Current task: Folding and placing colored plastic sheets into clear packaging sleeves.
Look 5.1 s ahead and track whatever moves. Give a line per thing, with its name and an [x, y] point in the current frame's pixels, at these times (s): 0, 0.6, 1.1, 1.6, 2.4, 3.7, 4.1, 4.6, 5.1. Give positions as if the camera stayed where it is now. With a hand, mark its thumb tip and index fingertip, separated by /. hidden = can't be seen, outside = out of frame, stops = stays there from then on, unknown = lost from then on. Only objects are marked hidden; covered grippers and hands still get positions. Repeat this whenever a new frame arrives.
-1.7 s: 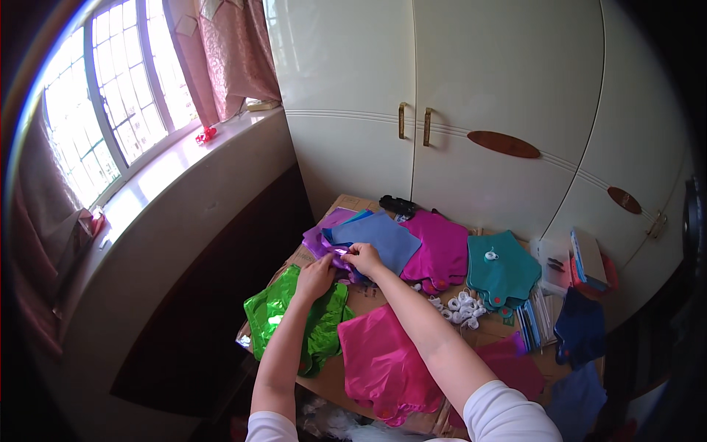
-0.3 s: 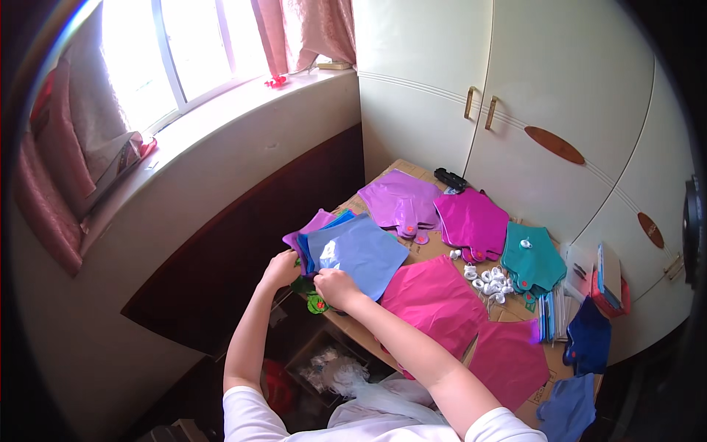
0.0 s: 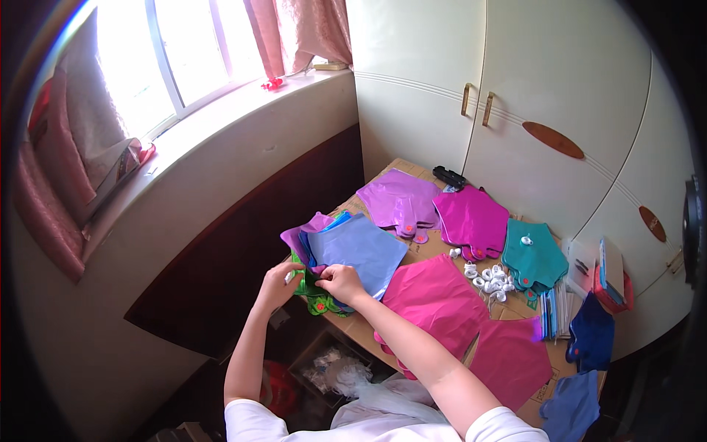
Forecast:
stack of star-shaped foil sheets with blue top: [351, 252] [365, 245] [580, 190] [640, 311] [509, 358] [488, 363] [482, 370] [486, 387] [476, 383]
shiny green foil sheet: [309, 290] [319, 259] [559, 194] [609, 320] hidden hidden hidden hidden hidden
left hand: [300, 275]/[301, 267] [324, 271]/[308, 253] [377, 250]/[372, 233] [514, 244]/[522, 239] [458, 323]/[461, 302] [421, 410]/[423, 406] [448, 412]/[451, 416] [436, 424]/[432, 427] [431, 421]/[433, 425]
right hand: [317, 282]/[321, 277] [331, 249]/[334, 251] [625, 220]/[630, 214] [630, 367]/[637, 360] [458, 388]/[461, 386] [515, 367]/[535, 354] [511, 377]/[529, 363] [527, 354]/[538, 339] [516, 354]/[521, 340]

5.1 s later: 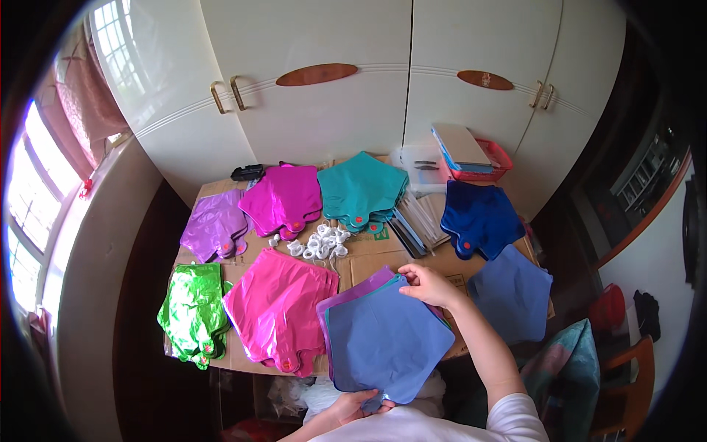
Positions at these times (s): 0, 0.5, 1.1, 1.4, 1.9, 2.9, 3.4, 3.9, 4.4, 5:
stack of star-shaped foil sheets with blue top: [384, 336] [381, 335] [389, 337] [390, 336] [413, 340] [398, 344] [401, 342] [400, 339] [402, 336] [400, 326]
left hand: [375, 391]/[383, 391] [375, 387]/[384, 390] [370, 376]/[388, 380] [378, 374]/[398, 377] [378, 393]/[379, 391] [371, 372]/[399, 389] [383, 386]/[397, 395] [388, 386]/[400, 392] [396, 384]/[406, 389] [400, 376]/[407, 380]
right hand: [402, 288]/[398, 272] [369, 268]/[372, 264] [407, 272]/[407, 267] [408, 285]/[406, 273] [408, 272]/[404, 264] [404, 279]/[415, 285] [404, 271]/[412, 279] [404, 273]/[414, 280] [403, 268]/[414, 271] [420, 282]/[424, 280]

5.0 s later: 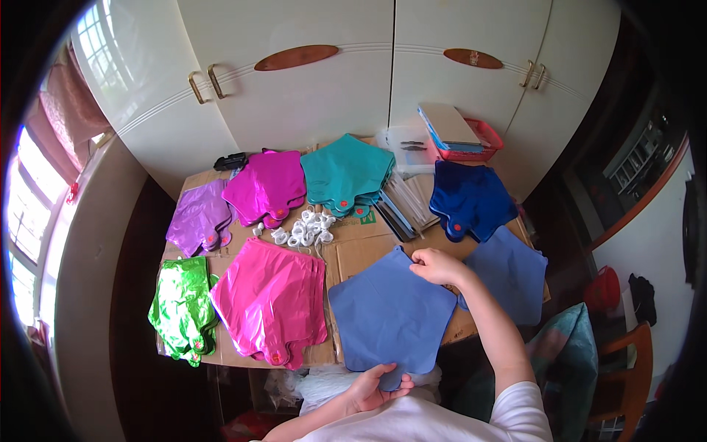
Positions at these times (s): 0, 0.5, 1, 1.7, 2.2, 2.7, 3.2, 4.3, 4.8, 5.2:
left hand: [393, 364]/[401, 369] [389, 360]/[396, 365] [389, 362]/[392, 365] [383, 362]/[398, 369] [355, 328]/[338, 315] [354, 316]/[344, 317] [366, 326]/[363, 316] [391, 367]/[403, 367] [390, 365]/[400, 366] [389, 362]/[399, 363]
right hand: [411, 266]/[414, 264] [409, 260]/[411, 257] [408, 262]/[410, 247] [382, 301]/[379, 276] [375, 306]/[367, 284] [371, 316]/[364, 287] [371, 317]/[367, 282] [361, 280]/[353, 253] [359, 298]/[351, 270] [357, 309]/[350, 275]

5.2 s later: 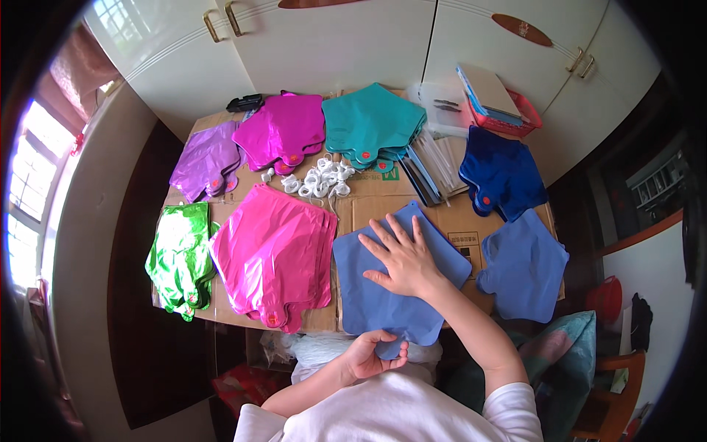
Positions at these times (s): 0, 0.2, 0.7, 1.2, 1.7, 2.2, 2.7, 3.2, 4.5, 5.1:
stack of star-shaped foil sheets with blue top: [398, 277] [397, 277] [398, 275] [398, 275] [397, 275] [401, 276] [414, 276] [399, 275] [400, 275] [413, 278]
left hand: [392, 336]/[402, 337] [392, 335]/[402, 337] [393, 329]/[399, 336] [393, 330]/[402, 336] [362, 301]/[357, 293] [359, 279]/[347, 281] [378, 304]/[373, 297] [357, 313]/[346, 308] [348, 245]/[334, 244] [385, 303]/[379, 297]
right hand: [366, 274]/[363, 235] [366, 279]/[362, 238] [368, 273]/[369, 234] [379, 281]/[373, 251] [377, 281]/[371, 251] [374, 283]/[363, 255] [383, 275]/[379, 246] [376, 277]/[378, 243] [379, 279]/[373, 247] [389, 275]/[389, 248]

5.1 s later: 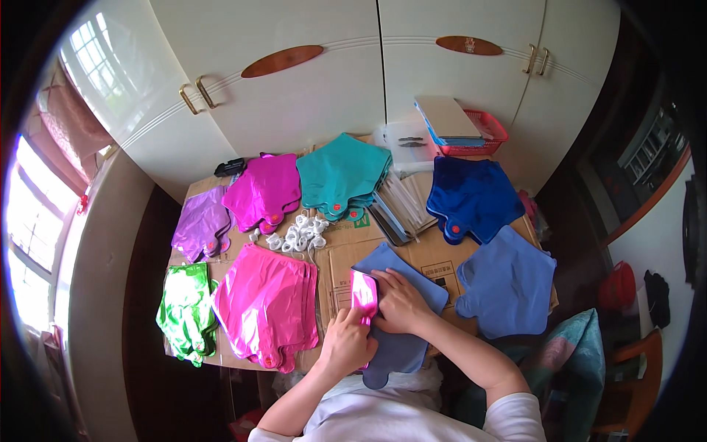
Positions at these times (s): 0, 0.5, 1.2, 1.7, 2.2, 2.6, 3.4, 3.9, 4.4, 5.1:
stack of star-shaped foil sheets with blue top: [395, 313] [395, 312] [396, 312] [397, 312] [398, 313] [396, 312] [382, 296] [381, 295] [383, 297] [369, 299]
left hand: [370, 339]/[365, 334] [377, 341]/[367, 336] [367, 351]/[370, 296] [366, 346]/[370, 296] [360, 293]/[364, 261] [361, 360]/[372, 296] [377, 348]/[359, 284] [375, 348]/[364, 282] [378, 351]/[379, 292] [381, 351]/[377, 292]
right hand: [373, 313]/[371, 288] [379, 289]/[388, 289] [386, 290]/[390, 291] [371, 332]/[377, 311] [373, 349]/[378, 311] [373, 350]/[379, 311] [380, 331]/[371, 293] [380, 333]/[374, 294] [400, 267]/[414, 246] [388, 315]/[403, 285]

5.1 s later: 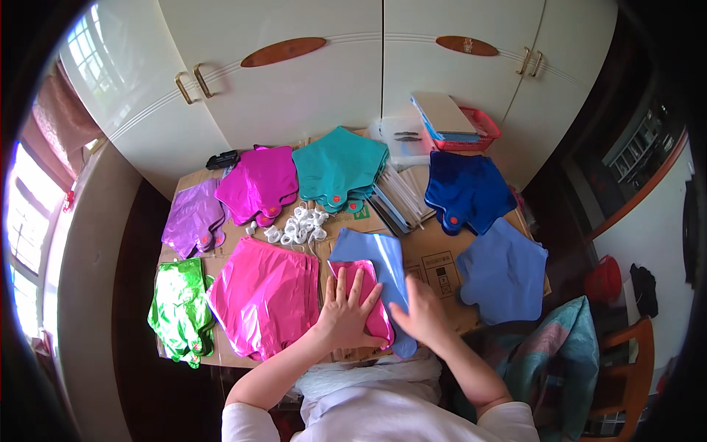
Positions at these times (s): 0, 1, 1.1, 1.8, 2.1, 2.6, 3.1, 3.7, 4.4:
left hand: [384, 342]/[378, 283] [350, 275]/[346, 271] [350, 277]/[345, 271] [356, 281]/[354, 268] [382, 294]/[387, 268] [378, 284]/[374, 248] stops
right hand: [391, 305]/[405, 275] [383, 320]/[378, 299] [383, 321]/[379, 299] [383, 321]/[378, 301] [382, 322]/[378, 303] [399, 332]/[390, 312] [387, 269]/[385, 263] [409, 317]/[395, 289] [382, 312]/[382, 302]

